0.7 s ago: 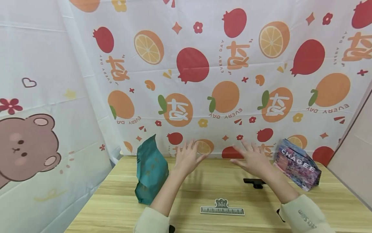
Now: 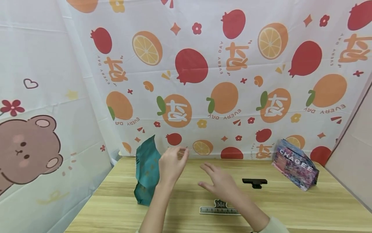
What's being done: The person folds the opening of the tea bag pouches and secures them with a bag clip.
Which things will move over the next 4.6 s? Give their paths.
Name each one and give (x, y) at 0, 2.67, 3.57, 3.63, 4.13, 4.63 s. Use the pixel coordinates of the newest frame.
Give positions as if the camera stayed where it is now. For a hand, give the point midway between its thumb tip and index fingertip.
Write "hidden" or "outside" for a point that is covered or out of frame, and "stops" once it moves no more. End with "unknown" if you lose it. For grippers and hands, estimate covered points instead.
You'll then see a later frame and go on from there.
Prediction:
teal tea pouch: (148, 171) (154, 181) (153, 181) (152, 181) stops
left hand: (177, 151) (132, 166) (131, 160) (131, 160) (128, 163) unknown
right hand: (189, 174) (151, 183) stops

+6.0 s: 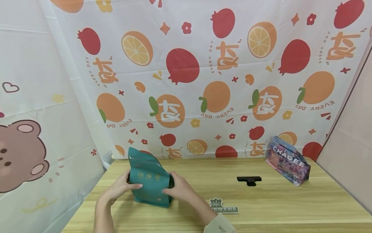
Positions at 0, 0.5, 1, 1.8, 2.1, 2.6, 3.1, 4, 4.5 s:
teal tea pouch: (149, 179) (155, 177) (160, 176) (165, 175) (167, 175) stops
left hand: (128, 174) (134, 175) (140, 174) (145, 173) (147, 172) (148, 173) (148, 173) (148, 168) (149, 151)
right hand: (154, 183) (160, 180) (165, 177) (171, 177) (172, 176) (174, 176) (174, 177) (173, 174) (171, 163)

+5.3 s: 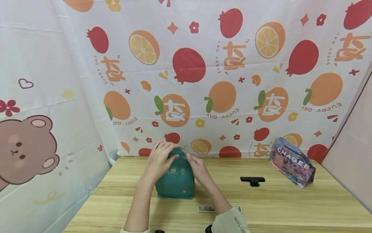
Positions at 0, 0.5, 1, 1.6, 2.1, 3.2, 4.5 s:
right hand: (175, 157) (175, 158) (175, 160) (172, 160) (172, 162) (173, 161) (177, 167)

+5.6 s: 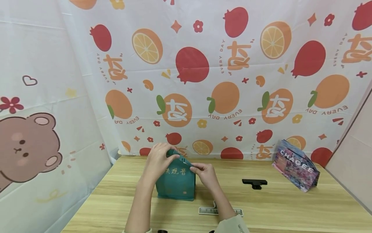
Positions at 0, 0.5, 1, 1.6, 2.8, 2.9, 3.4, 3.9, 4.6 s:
right hand: (180, 167) (173, 164) (172, 162) (170, 158) (172, 160) (173, 161) (173, 160) (174, 162) (176, 165)

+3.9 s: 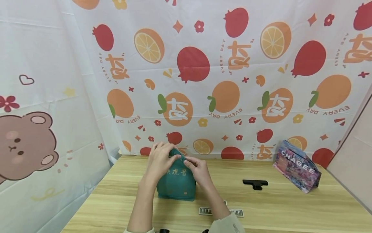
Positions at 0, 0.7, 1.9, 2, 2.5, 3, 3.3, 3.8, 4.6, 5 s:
piano-key bag clip: (230, 212) (230, 212) (230, 212) (230, 212) (230, 212) (230, 212) (230, 212) (221, 211) stops
right hand: (174, 160) (176, 163) (180, 167) (180, 167) (180, 169) (187, 175) (194, 185) (207, 203) (210, 206) (209, 208)

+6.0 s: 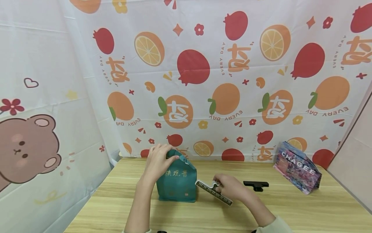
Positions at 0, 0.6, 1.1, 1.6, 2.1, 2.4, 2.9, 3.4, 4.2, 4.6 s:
piano-key bag clip: (214, 192) (213, 173) (211, 165) (208, 154) (203, 151) (200, 149) (195, 154) (190, 155) (185, 157) (185, 158)
left hand: (168, 156) (168, 155) (169, 156) (169, 155) (168, 156) (169, 155) (168, 156) (168, 155) (164, 153) (156, 158)
right hand: (205, 188) (206, 172) (206, 163) (203, 154) (198, 150) (195, 149) (190, 152) (186, 154) (180, 155) (179, 156)

